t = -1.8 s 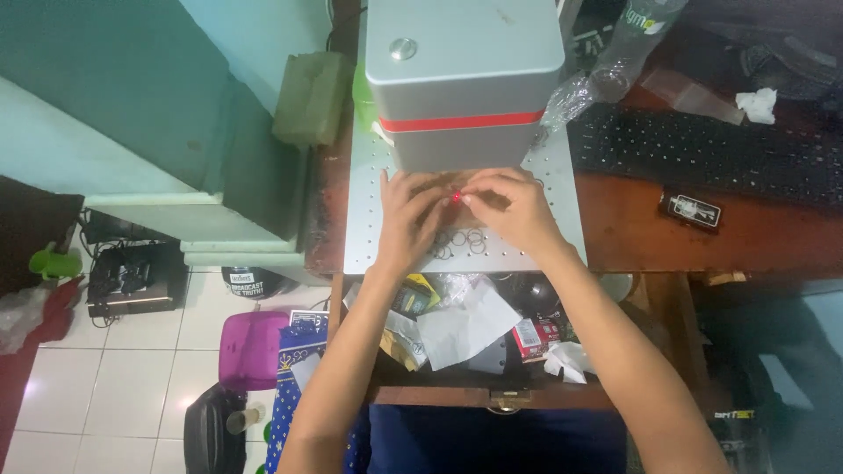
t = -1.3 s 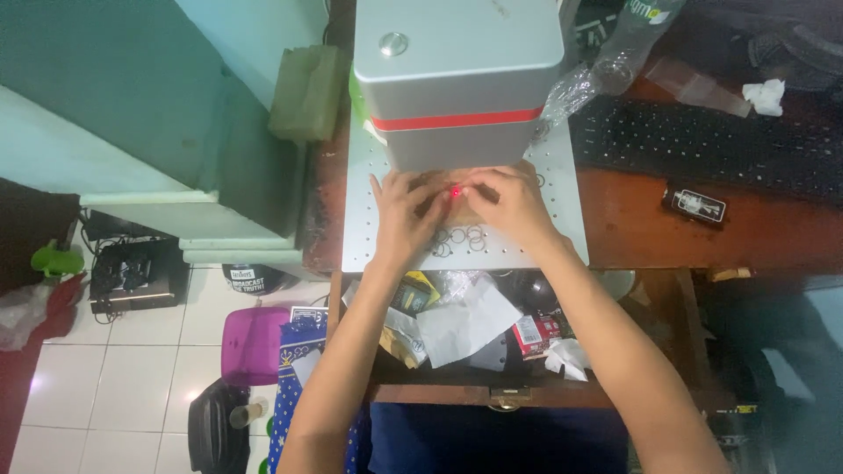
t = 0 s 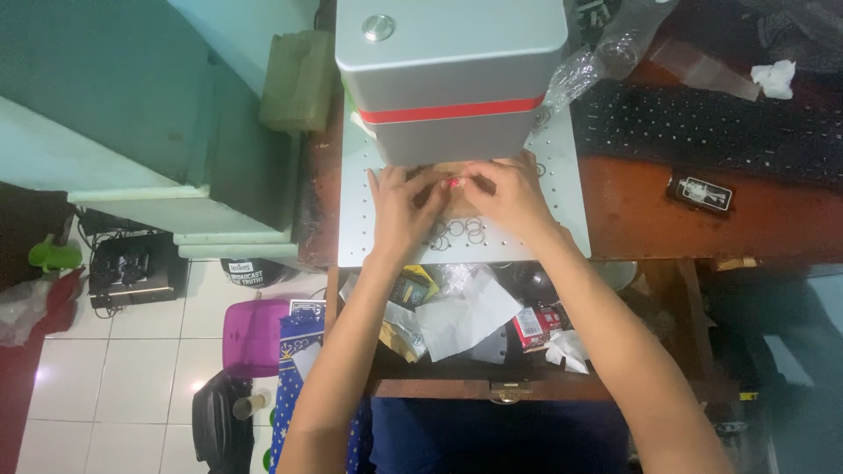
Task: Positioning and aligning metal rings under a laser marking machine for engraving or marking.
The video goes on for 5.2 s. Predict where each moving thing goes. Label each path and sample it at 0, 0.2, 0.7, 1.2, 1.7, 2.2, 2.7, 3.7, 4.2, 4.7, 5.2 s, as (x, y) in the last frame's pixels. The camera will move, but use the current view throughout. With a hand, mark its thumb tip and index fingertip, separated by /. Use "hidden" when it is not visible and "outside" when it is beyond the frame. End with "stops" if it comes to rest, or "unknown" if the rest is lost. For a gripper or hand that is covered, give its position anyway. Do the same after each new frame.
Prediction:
small metal ring: (456, 183) (455, 182) (477, 176) (540, 173) (533, 170) stops
small metal ring: (474, 226) (474, 226) (474, 226) (474, 226) (473, 226) (475, 215) (447, 180) stops
right hand: (463, 181)/(466, 179) (468, 186)/(469, 183) (478, 177)/(481, 173) (542, 173)/(539, 164) (473, 232)/(471, 231) (479, 217)/(477, 208) (451, 181)/(452, 172) (467, 177)/(468, 170) (459, 178)/(461, 172) stops

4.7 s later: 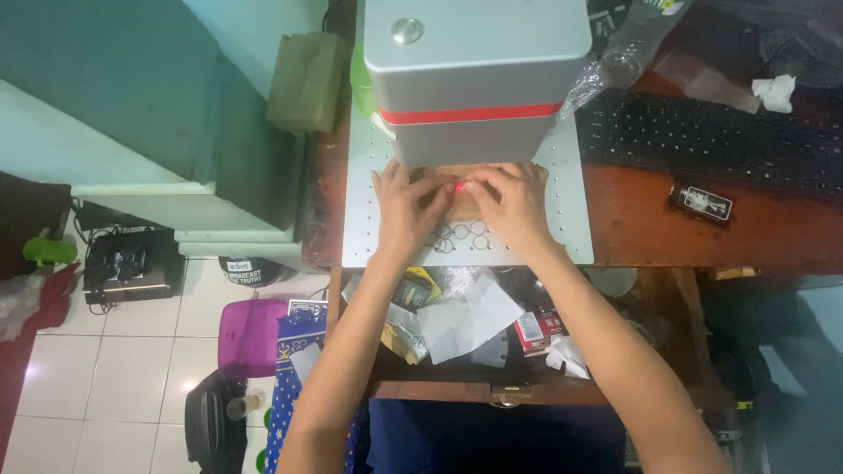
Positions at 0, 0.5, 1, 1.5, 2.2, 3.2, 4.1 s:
small metal ring: (460, 187) (459, 187) (460, 187) (459, 187) (498, 285) (516, 395) (522, 385)
left hand: (449, 187)/(450, 183) (450, 189)/(452, 183) (447, 189)/(449, 183) (447, 190)/(449, 184) (478, 293)/(489, 285) (518, 389)/(519, 378) (518, 391)/(513, 382)
right hand: (466, 183)/(469, 180) (469, 182)/(470, 181) (469, 183)/(469, 178) (470, 186)/(472, 182) (516, 295)/(513, 299) (536, 396)/(534, 381) (520, 380)/(514, 368)

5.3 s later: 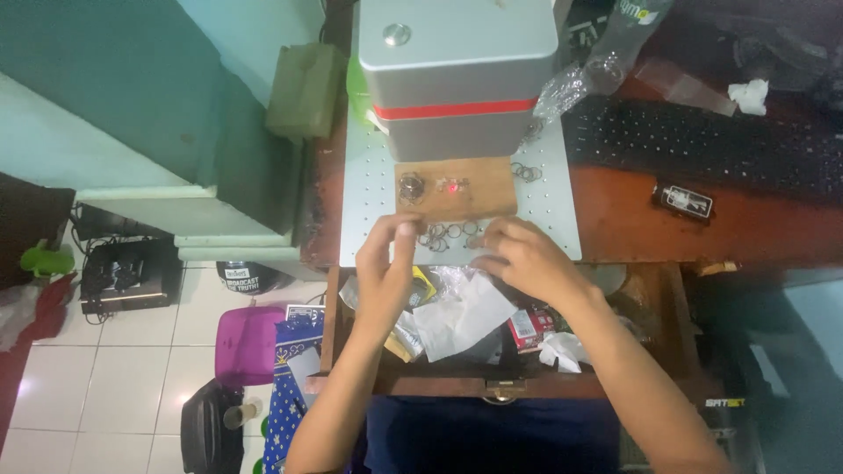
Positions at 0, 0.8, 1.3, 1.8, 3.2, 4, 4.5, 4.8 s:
small metal ring: (476, 244) (464, 185) (458, 186) (450, 188) (450, 190) (451, 190) (450, 188) (488, 172)
left hand: (409, 223)/(423, 216) (458, 185)/(460, 178) (454, 187)/(454, 181) (442, 189)/(441, 183) stops
right hand: (473, 260)/(477, 247) (475, 181)/(467, 179) (465, 188)/(465, 179) (460, 184)/(460, 177) (459, 183)/(459, 180) (459, 184)/(460, 182) (462, 186)/(463, 184) (480, 169)/(485, 169)

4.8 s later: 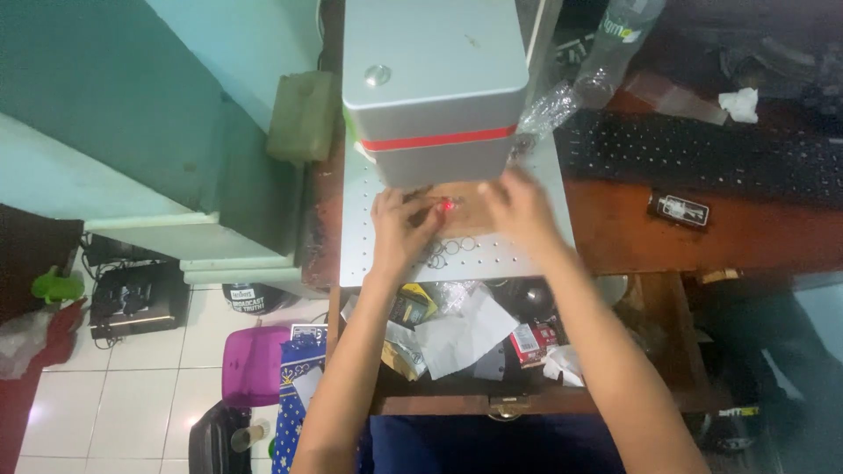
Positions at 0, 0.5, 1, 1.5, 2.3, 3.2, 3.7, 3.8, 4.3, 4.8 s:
small metal ring: (468, 244) (468, 244) (468, 244) (468, 244) hidden (475, 259) (450, 206) (447, 209) (450, 212) (448, 219)
right hand: (477, 186)/(482, 186) (556, 171)/(551, 165) (582, 125)/(606, 111) (572, 403)/(500, 352) (450, 335)/(444, 344) (473, 285)/(474, 275) (455, 203)/(457, 191) (450, 203)/(451, 193) (454, 208)/(451, 201) (446, 221)/(447, 215)

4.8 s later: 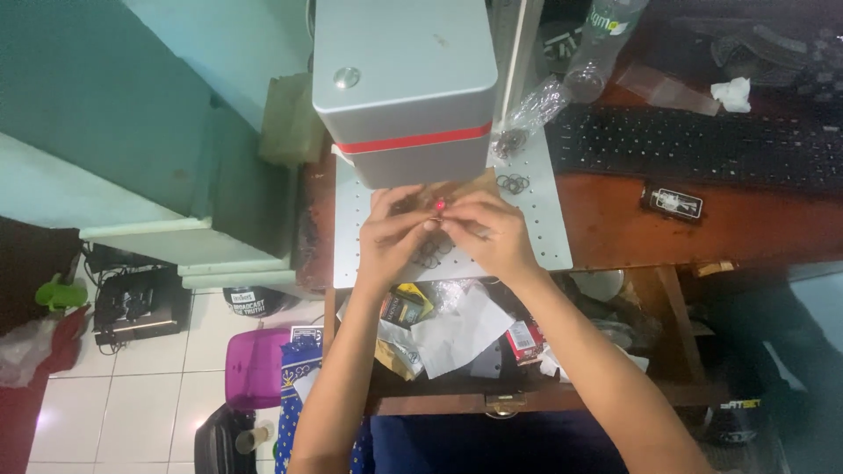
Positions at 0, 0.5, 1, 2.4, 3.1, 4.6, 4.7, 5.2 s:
small metal ring: (439, 217) (436, 219) (439, 208) (438, 207) (440, 206) (446, 220) (439, 259) (452, 345)
left hand: (437, 223)/(435, 216) (438, 224)/(437, 216) (435, 212)/(435, 205) (430, 207)/(434, 203) (429, 207)/(432, 203) (432, 203)/(430, 195) (430, 202)/(430, 196) (430, 206)/(435, 202)
right hand: (436, 219)/(436, 213) (438, 225)/(440, 217) (453, 210)/(454, 206) (452, 210)/(449, 204) (450, 208)/(450, 203) (447, 233)/(448, 218) (447, 276)/(450, 267) (462, 363)/(472, 344)

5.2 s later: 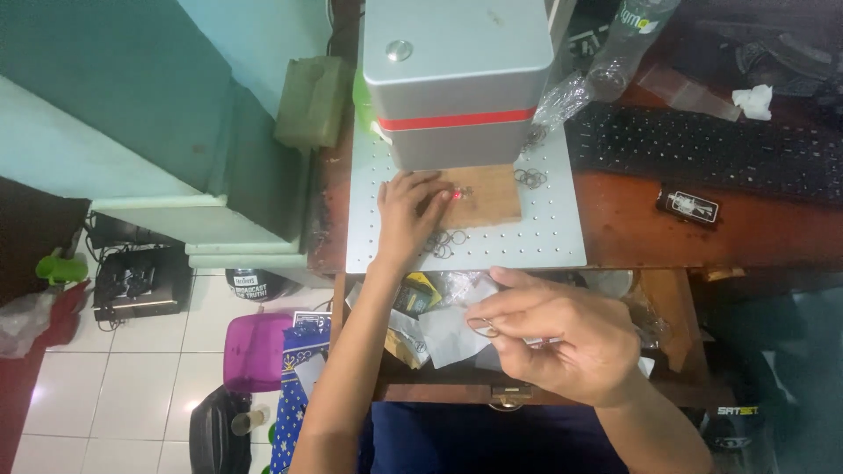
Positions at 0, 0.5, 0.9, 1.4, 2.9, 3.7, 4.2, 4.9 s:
small metal ring: (482, 325) (568, 191) (544, 165) stops
small metal ring: (458, 237) (458, 237) (458, 237) (473, 256) (457, 190) (456, 194) stops
right hand: (489, 344)/(500, 326) (553, 188)/(559, 187) (497, 220)/(496, 212) (470, 266)/(468, 262) (466, 192)/(464, 186) stops

